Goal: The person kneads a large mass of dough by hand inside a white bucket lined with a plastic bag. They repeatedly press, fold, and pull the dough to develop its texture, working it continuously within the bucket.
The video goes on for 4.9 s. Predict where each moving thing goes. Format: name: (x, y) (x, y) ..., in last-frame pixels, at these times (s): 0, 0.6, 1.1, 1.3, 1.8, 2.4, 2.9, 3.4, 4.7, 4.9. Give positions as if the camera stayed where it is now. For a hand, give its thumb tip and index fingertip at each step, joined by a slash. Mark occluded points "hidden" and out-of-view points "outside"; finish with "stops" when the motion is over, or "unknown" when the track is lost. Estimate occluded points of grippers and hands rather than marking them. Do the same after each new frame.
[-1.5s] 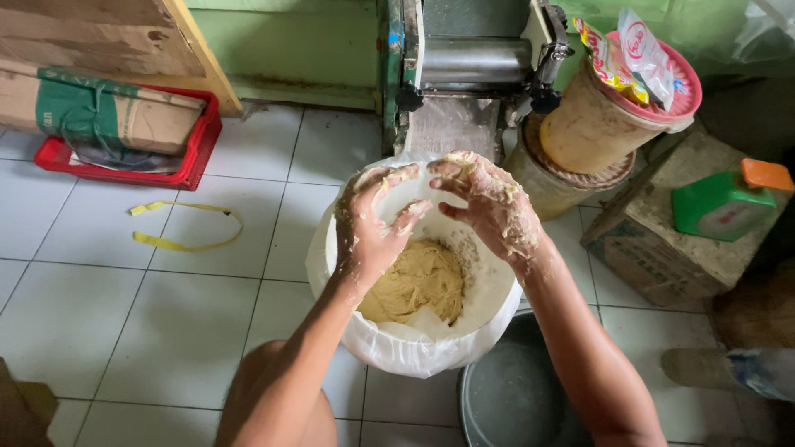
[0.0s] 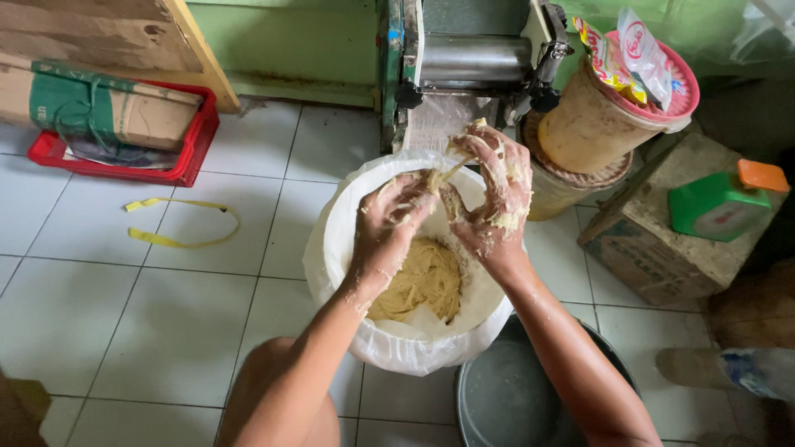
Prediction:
small clump of sticky dough scraps: (434, 181) (445, 177) (432, 189) (434, 188) (427, 192) (460, 213) (464, 228) (457, 227) (428, 255) (426, 254)
left hand: (433, 202)/(426, 183) (447, 223)/(436, 200) (432, 221)/(430, 200) (429, 217)/(420, 192) (424, 201)/(428, 190) (446, 228)/(447, 206) (452, 234)/(458, 215) (441, 237)/(442, 220) (417, 268)/(423, 244) (417, 269)/(419, 251)
right hand: (444, 181)/(466, 135) (440, 177)/(483, 127) (430, 188)/(470, 152) (431, 191)/(466, 150) (428, 197)/(473, 129) (442, 244)/(432, 201) (446, 268)/(426, 228) (436, 232)/(420, 212) (430, 236)/(409, 227) (423, 236)/(407, 232)

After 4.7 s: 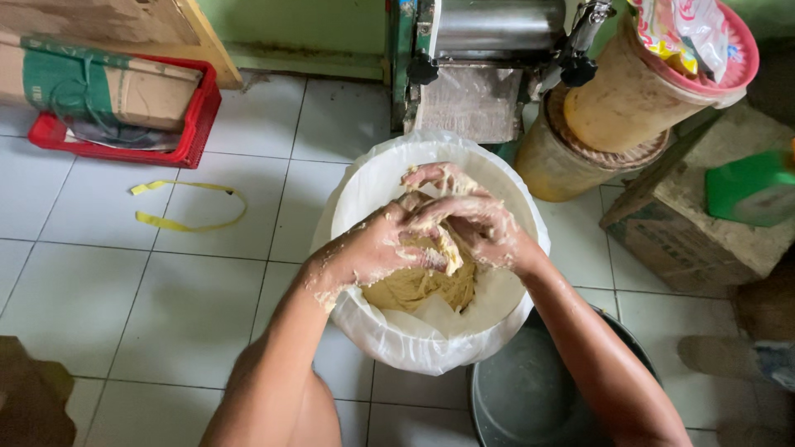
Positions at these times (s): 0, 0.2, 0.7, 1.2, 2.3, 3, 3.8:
small clump of sticky dough scraps: (447, 250) (444, 248) (425, 227) (430, 228) (435, 177) (409, 182) (397, 208)
left hand: (435, 263)/(441, 237) (434, 263)/(437, 244) (421, 244)/(418, 214) (425, 241)/(422, 210) (434, 210)/(430, 196) (412, 199)/(421, 188) (407, 207)/(405, 190)
right hand: (450, 229)/(427, 220) (442, 228)/(424, 225) (458, 211)/(433, 197) (452, 216)/(429, 215) (448, 265)/(434, 196) (425, 294)/(413, 194) (443, 244)/(418, 194)

